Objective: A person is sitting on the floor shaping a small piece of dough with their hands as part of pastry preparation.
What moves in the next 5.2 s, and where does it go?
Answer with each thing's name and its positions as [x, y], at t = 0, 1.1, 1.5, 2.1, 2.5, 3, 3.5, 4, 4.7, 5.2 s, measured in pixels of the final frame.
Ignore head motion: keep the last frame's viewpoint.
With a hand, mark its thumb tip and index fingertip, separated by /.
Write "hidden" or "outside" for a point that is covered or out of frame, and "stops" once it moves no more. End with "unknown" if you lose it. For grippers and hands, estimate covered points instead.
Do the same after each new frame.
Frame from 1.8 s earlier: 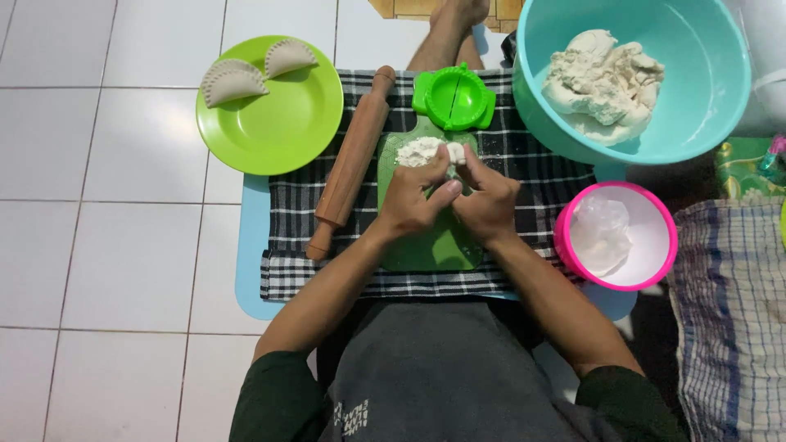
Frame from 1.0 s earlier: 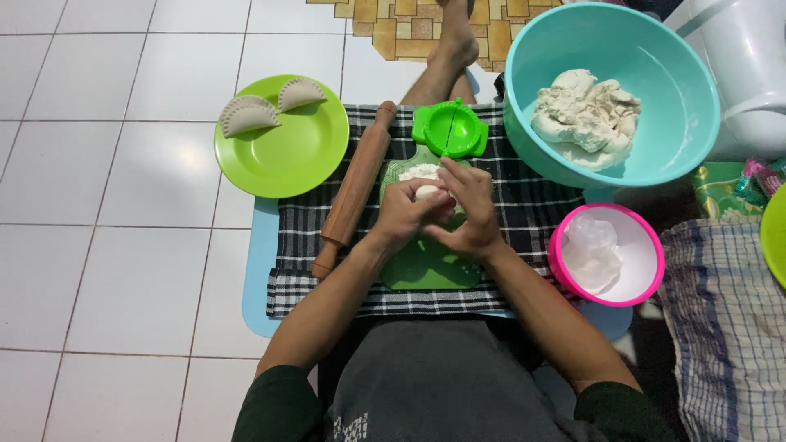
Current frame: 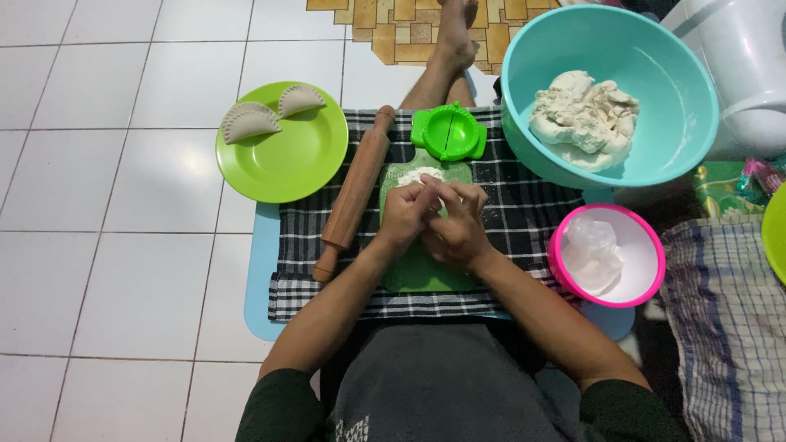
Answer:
small piece of white dough: [434, 214] [421, 210] [435, 201] [443, 190] [444, 192] [439, 187] [446, 193] [443, 195] [443, 200] [443, 188]
left hand: [435, 177]/[436, 202] [411, 170]/[442, 174] [448, 204]/[449, 198] [449, 191]/[444, 184] [450, 192]/[445, 180] [445, 189]/[437, 187] [442, 187]/[445, 179] [439, 187]/[441, 190] [445, 191]/[443, 193] [437, 179]/[431, 180]
right hand: [414, 223]/[426, 218] [409, 226]/[422, 184] [435, 210]/[436, 186] [432, 209]/[446, 171] [448, 191]/[443, 185] [447, 187]/[444, 178] [441, 200]/[444, 178] [444, 196]/[447, 179] [449, 191]/[445, 194] [445, 191]/[444, 185]

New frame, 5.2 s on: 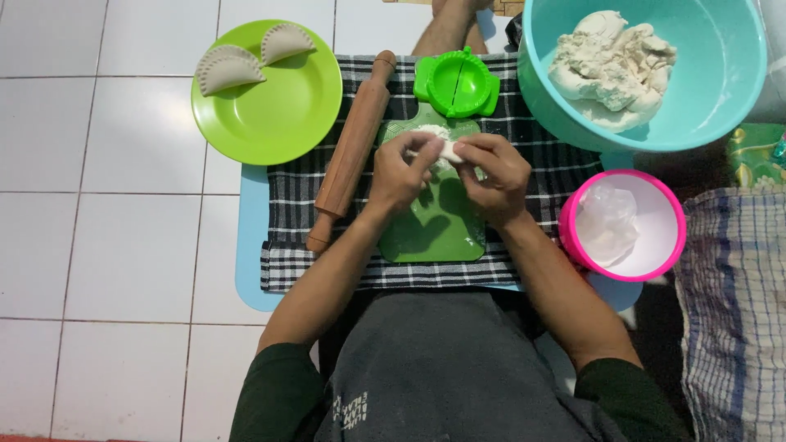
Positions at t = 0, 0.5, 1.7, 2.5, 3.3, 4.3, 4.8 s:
left hand: [443, 140]/[436, 141] [449, 160]/[447, 147] [445, 148]/[441, 162] [446, 153]/[438, 163] [452, 162]/[437, 174] [447, 150]/[445, 148] [443, 152]/[445, 141]
right hand: [452, 154]/[451, 148] [455, 152]/[454, 153] [441, 170]/[444, 169] [440, 166]/[442, 163] [456, 152]/[456, 166] [450, 159]/[444, 150] [450, 158]/[457, 138]

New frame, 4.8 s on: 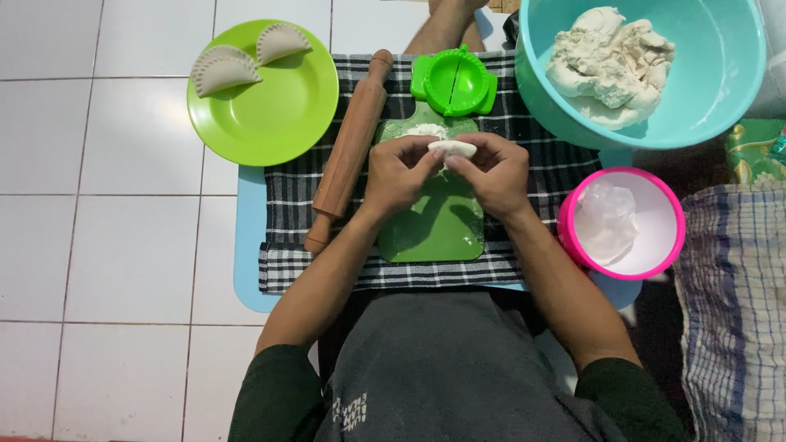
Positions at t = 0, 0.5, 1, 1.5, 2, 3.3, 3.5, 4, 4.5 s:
small piece of white dough: [452, 149] [453, 144] [436, 156] [432, 178] [432, 167] [431, 185] [436, 166] [447, 164] [447, 150]
left hand: [441, 151]/[443, 140] [451, 165]/[449, 146] [450, 152]/[453, 152] [442, 156]/[455, 158] [456, 168]/[464, 156] [444, 149]/[455, 153] [455, 170]/[459, 161] [447, 157]/[454, 163] [447, 152]/[445, 134]
right hand: [448, 157]/[456, 136] [443, 159]/[456, 129] [439, 168]/[439, 138] [429, 182]/[427, 157] [438, 180]/[429, 157] [422, 193]/[420, 165] [439, 179]/[430, 155] [432, 187]/[444, 142] [448, 155]/[447, 140]

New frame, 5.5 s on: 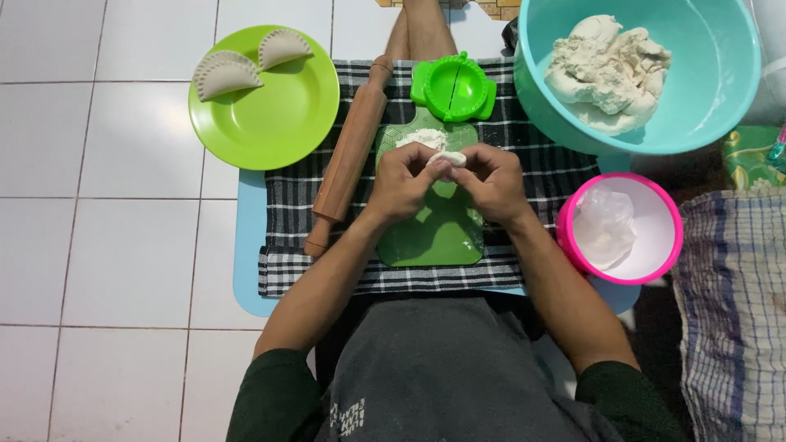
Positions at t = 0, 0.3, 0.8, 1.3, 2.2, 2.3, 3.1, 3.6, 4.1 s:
left hand: [450, 159]/[448, 158] [454, 166]/[452, 149] [440, 153]/[442, 155] [444, 152]/[442, 156] [436, 148]/[439, 157] [440, 153]/[439, 163] [441, 155]/[440, 161] [435, 151]/[432, 161] [442, 158]/[433, 165]
right hand: [445, 169]/[448, 162] [454, 155]/[449, 168] [446, 157]/[442, 159] [454, 157]/[450, 146] [448, 159]/[446, 158] [448, 158]/[448, 160] [440, 163]/[441, 161] [432, 172]/[434, 166] [459, 161]/[453, 129]

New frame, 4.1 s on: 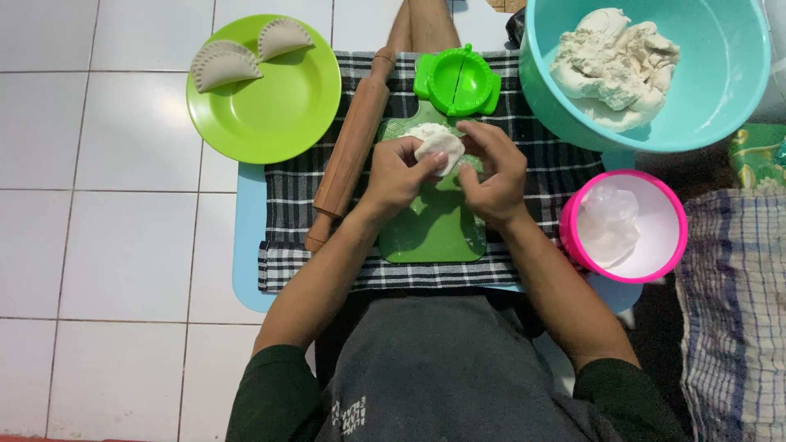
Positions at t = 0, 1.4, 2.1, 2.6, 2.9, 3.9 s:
small piece of white dough: [441, 152] [447, 151] [458, 145] [461, 143] [441, 156] [446, 164]
left hand: [447, 154]/[437, 160] [449, 150]/[442, 133] [454, 155]/[449, 141] [432, 142]/[433, 123] [458, 155]/[458, 153] [463, 163]/[463, 159]
right hand: [464, 157]/[459, 124] [464, 149]/[458, 130] [455, 150]/[462, 129] [450, 157]/[459, 131] [439, 171]/[446, 133] [428, 174]/[442, 143]

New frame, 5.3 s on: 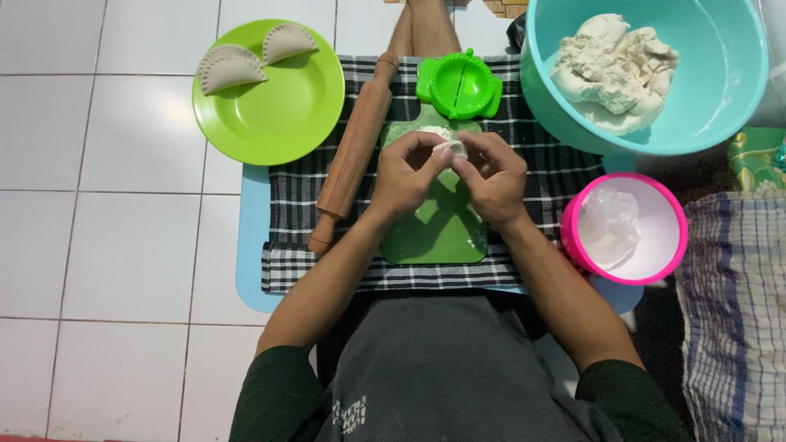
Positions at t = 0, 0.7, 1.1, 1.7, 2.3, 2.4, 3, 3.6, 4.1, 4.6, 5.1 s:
small piece of white dough: [451, 150] [453, 167] [455, 161] [452, 165] [452, 170] [452, 166] [441, 163] [444, 157] [453, 162] [448, 165] [445, 159]
left hand: [449, 148]/[445, 139] [459, 167]/[454, 161] [449, 155]/[444, 170] [461, 176]/[433, 183] [461, 176]/[444, 186] [458, 171]/[443, 185] [455, 165]/[444, 172] [451, 152]/[434, 166] [465, 176]/[443, 183] [453, 164]/[447, 171] [448, 154]/[443, 161]
right hand: [453, 155]/[459, 132] [463, 151]/[458, 162] [452, 161]/[454, 183] [472, 154]/[467, 187] [466, 159]/[457, 169] [464, 159]/[455, 154] [453, 163]/[450, 158] [457, 155]/[453, 156] [468, 152]/[461, 155] [467, 153]/[463, 150] [457, 168]/[457, 152]

